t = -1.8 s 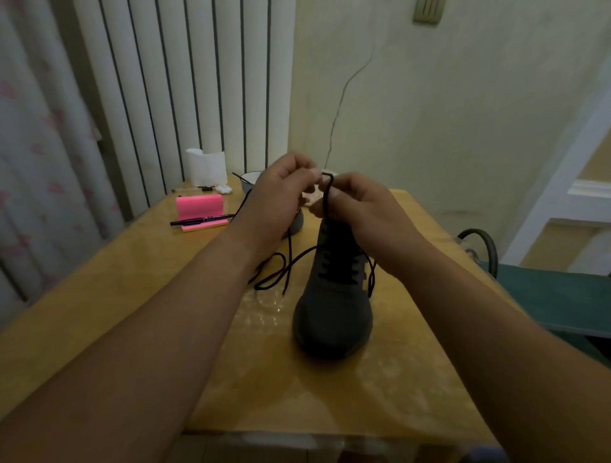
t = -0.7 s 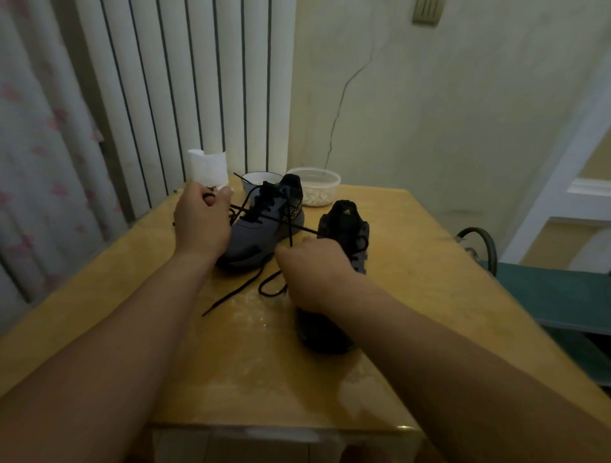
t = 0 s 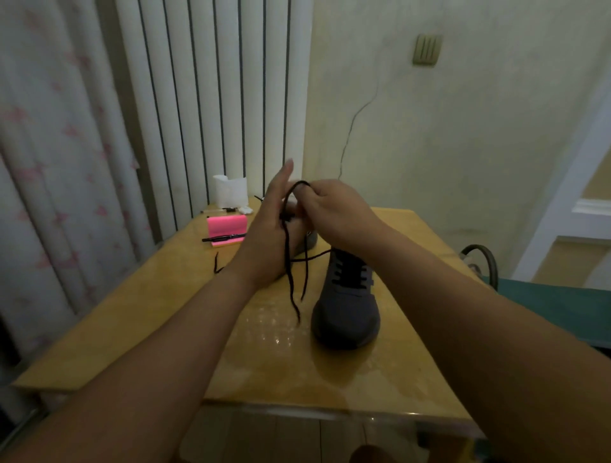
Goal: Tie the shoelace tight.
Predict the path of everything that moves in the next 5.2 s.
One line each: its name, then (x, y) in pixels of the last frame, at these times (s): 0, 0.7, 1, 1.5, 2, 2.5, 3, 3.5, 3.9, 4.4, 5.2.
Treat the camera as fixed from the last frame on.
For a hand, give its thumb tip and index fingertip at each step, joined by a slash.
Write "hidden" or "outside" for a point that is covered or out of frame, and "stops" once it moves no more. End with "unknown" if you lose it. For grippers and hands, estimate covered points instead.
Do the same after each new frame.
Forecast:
black shoelace: (288, 229) (332, 253) (331, 253) (316, 262) (322, 247) (310, 282) (312, 283) (314, 289) (341, 260) (347, 261) (347, 261)
left hand: (304, 213)/(299, 168) (321, 242)/(303, 273) (321, 254)/(317, 223) (303, 229)/(311, 239) (318, 233)/(329, 235) (333, 222)/(340, 232) (333, 223)/(335, 231) (329, 231)/(333, 240) (330, 247)/(337, 245) (342, 250)/(344, 252) (338, 251)/(341, 250)
right hand: (298, 184)/(299, 217) (319, 217)/(305, 236) (346, 206)/(327, 223) (333, 256)/(332, 256) (338, 208)/(327, 222) (360, 199)/(341, 213) (354, 229)/(362, 238) (358, 218)/(346, 228) stops

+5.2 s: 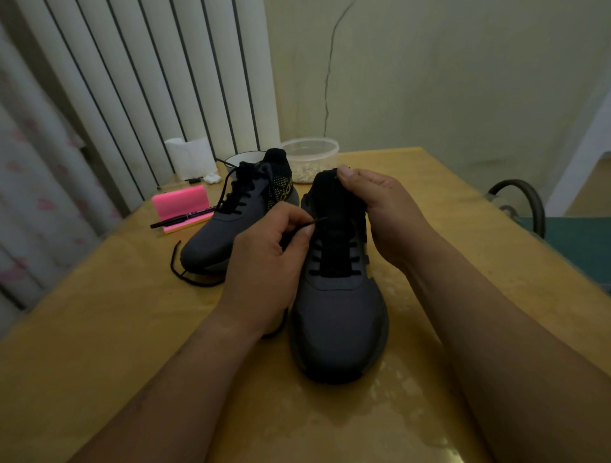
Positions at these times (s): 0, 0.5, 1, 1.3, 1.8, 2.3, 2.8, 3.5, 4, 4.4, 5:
black shoelace: (327, 239) (326, 241) (326, 241) (328, 241) (330, 240) (332, 242) (341, 243) (335, 233) (362, 215) (363, 218) (374, 246)
left hand: (311, 225)/(316, 224) (313, 210)/(309, 232) (303, 219)/(306, 223) (310, 226)/(313, 229) (318, 222)/(323, 225) (316, 226)/(320, 230) (330, 224)/(332, 221) (323, 226)/(327, 225) (340, 247)/(308, 218) (342, 263)/(281, 216) (338, 261)/(286, 217)
right hand: (343, 171)/(329, 190) (341, 172)/(329, 192) (341, 173)/(328, 193) (341, 173)/(328, 193) (341, 172)/(328, 191) (340, 173)/(330, 196) (337, 174)/(326, 196) (348, 222)/(347, 219) (403, 166)/(406, 172) (404, 205)/(407, 228) (374, 252)/(382, 249)

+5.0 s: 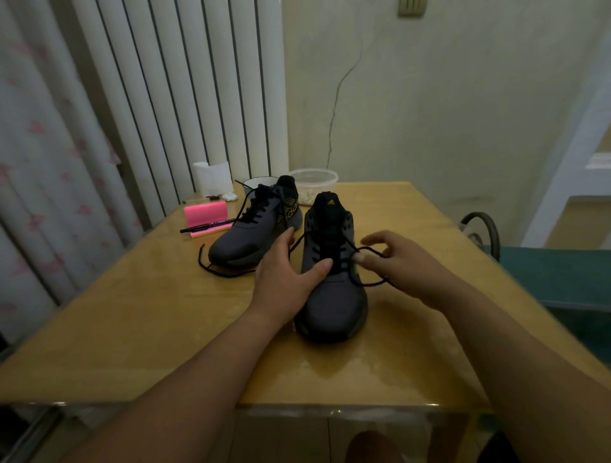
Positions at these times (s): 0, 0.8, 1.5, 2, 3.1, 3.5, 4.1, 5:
black shoelace: (357, 250) (349, 233) (384, 248) (366, 247) (365, 254) (379, 260) (384, 269) (365, 237)
left hand: (329, 257)/(293, 226) (267, 233)/(269, 252) (367, 196)/(370, 209) (341, 187)/(337, 213) (305, 175)/(323, 183) (327, 216)/(332, 217) (337, 223)/(338, 228) (319, 217)/(335, 215)
right hand: (357, 254)/(364, 254) (396, 233)/(393, 245) (401, 178)/(395, 190) (346, 198)/(337, 193) (355, 199)/(348, 203) (350, 218)/(351, 216) (354, 224)/(356, 219) (400, 210)/(403, 219)

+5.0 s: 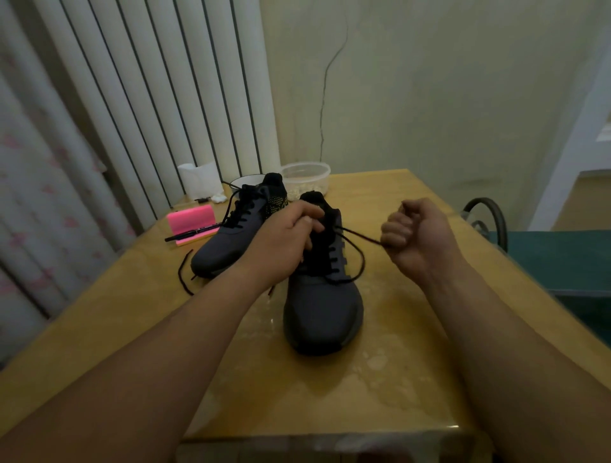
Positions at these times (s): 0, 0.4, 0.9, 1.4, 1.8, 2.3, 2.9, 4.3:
black shoelace: (357, 237) (367, 219) (349, 229) (366, 221) (365, 246) (308, 238) (314, 195) (359, 284)
left hand: (304, 218)/(322, 215) (296, 228)/(311, 212) (307, 238)/(313, 212) (303, 236)/(309, 212) (323, 231)/(329, 197) (275, 235)/(277, 251) (249, 208)/(263, 227) (295, 218)/(294, 235)
right hand: (394, 203)/(397, 214) (414, 210)/(418, 217) (358, 228)/(363, 246) (406, 194)/(393, 204) (382, 212)/(373, 220) (321, 203)/(306, 188) (333, 134)/(331, 136) (316, 216)/(317, 221)

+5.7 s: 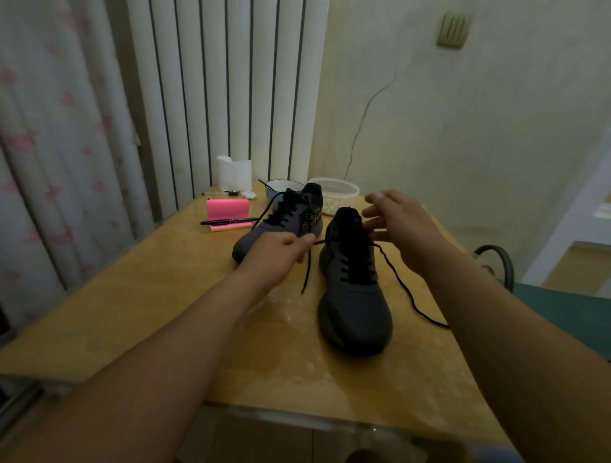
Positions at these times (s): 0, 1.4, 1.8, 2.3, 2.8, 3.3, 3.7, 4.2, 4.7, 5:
black shoelace: (363, 246) (384, 206) (377, 215) (357, 250) (362, 248) (364, 262) (365, 263) (366, 261) (374, 246) (377, 251)
left hand: (312, 235)/(303, 259) (375, 190)/(367, 183) (331, 215)/(323, 233) (361, 186)/(372, 190) (356, 217)/(362, 217) (370, 231)/(367, 237) (366, 232)/(362, 236) (370, 233)/(366, 236) (344, 217)/(344, 211) (333, 246)/(328, 259)
right hand: (373, 197)/(363, 202) (410, 137)/(394, 149) (418, 177)/(401, 187) (366, 208)/(353, 216) (368, 220)/(368, 227) (381, 239)/(387, 234) (382, 240)/(389, 236) (384, 231)/(382, 234) (413, 232)/(410, 233) (396, 240)/(388, 255)

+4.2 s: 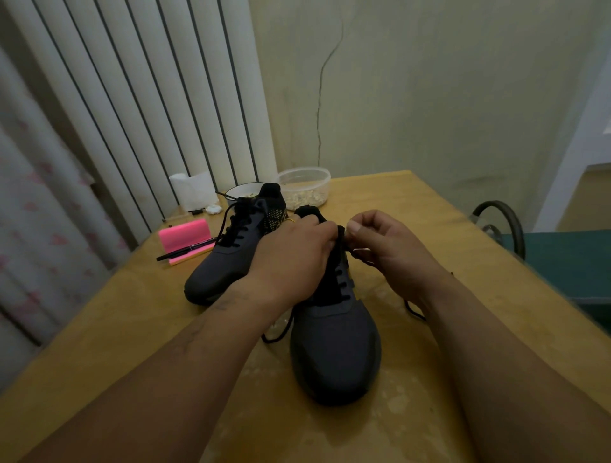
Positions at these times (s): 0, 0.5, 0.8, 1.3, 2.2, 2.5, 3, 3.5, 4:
black shoelace: (336, 267) (343, 246) (346, 253) (359, 238) (356, 260) (353, 253) (354, 233) (323, 268) (341, 261)
left hand: (332, 234)/(330, 237) (293, 225)/(294, 216) (290, 261)/(289, 278) (316, 261)/(296, 225) (309, 261)/(289, 233) (323, 262)/(304, 223) (297, 235)/(292, 249) (339, 263)/(334, 275) (266, 230)/(273, 239)
right hand: (349, 227)/(348, 230) (386, 218)/(381, 221) (366, 233)/(363, 252) (427, 211)/(436, 221) (358, 252)/(359, 250) (357, 237)/(358, 251) (383, 225)/(369, 226) (324, 240)/(303, 231) (340, 222)/(334, 236)

